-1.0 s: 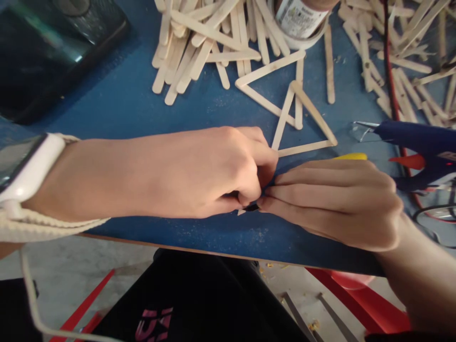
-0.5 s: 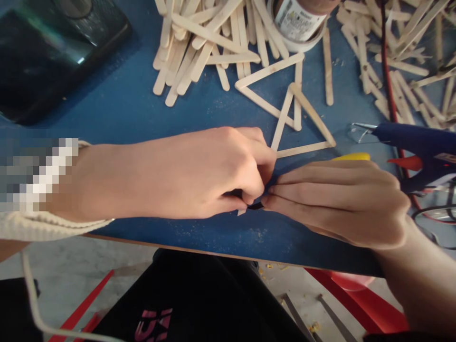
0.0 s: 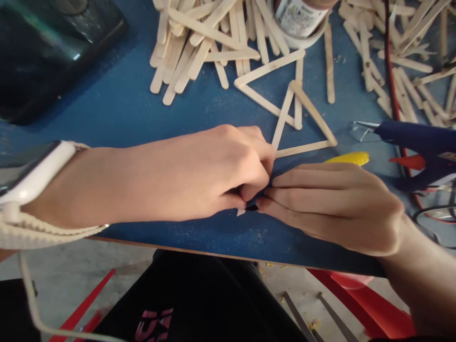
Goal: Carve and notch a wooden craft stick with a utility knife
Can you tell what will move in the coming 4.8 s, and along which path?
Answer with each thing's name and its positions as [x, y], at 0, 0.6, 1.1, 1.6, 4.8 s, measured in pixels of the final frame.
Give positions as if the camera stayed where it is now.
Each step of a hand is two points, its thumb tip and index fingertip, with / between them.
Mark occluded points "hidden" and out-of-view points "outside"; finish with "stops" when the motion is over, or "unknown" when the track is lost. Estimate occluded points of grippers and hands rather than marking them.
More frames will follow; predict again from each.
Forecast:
yellow utility knife: [308, 181] [305, 184] [308, 181] [307, 181] [325, 189]
left hand: [250, 197]/[236, 210] [247, 194]/[235, 213] [245, 192]/[233, 208] [243, 196]/[236, 213] [261, 204]/[254, 191]
right hand: [271, 207]/[275, 222] [265, 213]/[267, 223] [276, 206]/[274, 220] [271, 208]/[273, 222] [278, 215]/[287, 219]

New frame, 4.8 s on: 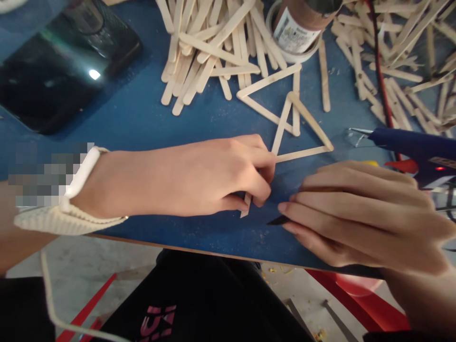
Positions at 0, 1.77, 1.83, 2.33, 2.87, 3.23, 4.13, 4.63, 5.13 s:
yellow utility knife: [324, 192] [329, 179] [329, 179] [329, 179] [329, 179] [329, 179] [329, 179] [329, 179] [318, 181]
wooden craft stick with angled tip: [247, 199] hidden outside [310, 148] [297, 163] [304, 174] [303, 186] [301, 187] [256, 172]

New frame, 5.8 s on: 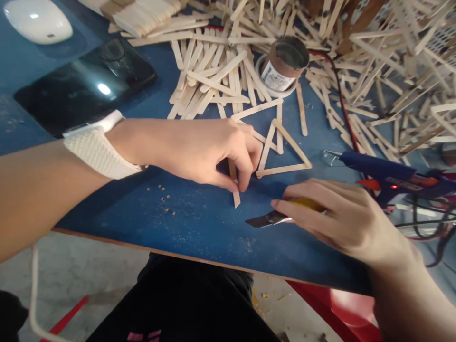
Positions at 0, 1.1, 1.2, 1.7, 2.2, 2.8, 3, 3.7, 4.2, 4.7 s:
yellow utility knife: [298, 206] [297, 205] [298, 205] [299, 204] [297, 204] [297, 205] [298, 205] [299, 204] [297, 205] [310, 205]
wooden craft stick with angled tip: [234, 182] [242, 197] [241, 198] [241, 203] [241, 205] [240, 205] [241, 205] [241, 206] stops
left hand: [239, 194]/[244, 201] [246, 197]/[244, 209] [245, 195]/[243, 207] [246, 197]/[247, 216] [245, 194]/[243, 216] [244, 194]/[245, 218] [247, 194]/[245, 218] [246, 192]/[246, 219] [251, 197]/[244, 217] unknown
right hand: [293, 210]/[278, 208] [280, 214]/[277, 206] [277, 214]/[275, 207] [276, 213]/[271, 208] [269, 215]/[265, 209] [270, 216]/[265, 209] unknown

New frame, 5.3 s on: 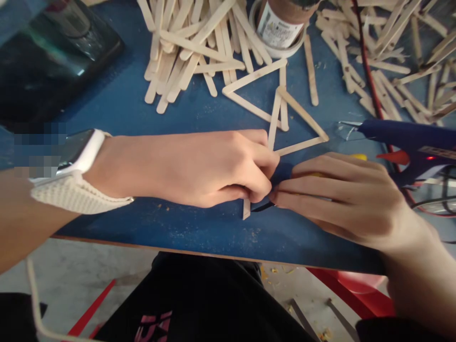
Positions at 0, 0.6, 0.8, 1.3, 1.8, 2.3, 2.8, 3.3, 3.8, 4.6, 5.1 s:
yellow utility knife: [312, 181] [311, 181] [311, 181] [310, 181] [311, 181] [310, 184] [303, 188] [309, 183] [306, 186] [301, 194] [304, 196]
left hand: [251, 191]/[246, 209] [250, 192]/[249, 209] [251, 189]/[248, 209] [249, 191]/[249, 209] [250, 191]/[249, 209] [248, 192]/[251, 213] [253, 190]/[249, 217] [251, 190]/[249, 221] [253, 190]/[247, 215] [253, 199]/[240, 221] [256, 197]/[242, 220]
right hand: [298, 205]/[277, 207] [293, 204]/[271, 209] [293, 202]/[273, 209] [293, 203]/[273, 209] [293, 201]/[273, 208] [285, 204]/[272, 213] [281, 206]/[266, 212] [294, 205]/[276, 208] [288, 209]/[277, 212] [275, 209]/[265, 217] [267, 207]/[269, 221]

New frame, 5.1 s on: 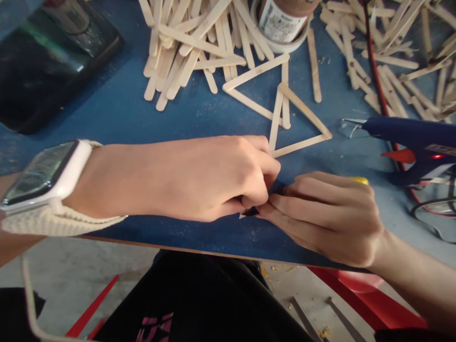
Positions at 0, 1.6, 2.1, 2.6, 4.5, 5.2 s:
yellow utility knife: [305, 196] [308, 195] [310, 188] [310, 187] [308, 189] hidden
wooden craft stick with angled tip: [246, 207] [244, 208] [245, 208] [246, 207] [248, 198] [248, 198]
left hand: [256, 197]/[242, 219] [253, 203]/[242, 219] [253, 207]/[242, 218] [251, 206]/[242, 215] [246, 202]/[257, 204] [244, 202]/[255, 204]
right hand: [267, 206]/[269, 221] [258, 212]/[261, 222] [269, 203]/[275, 215] [269, 203]/[275, 216] [261, 210]/[272, 224] unknown

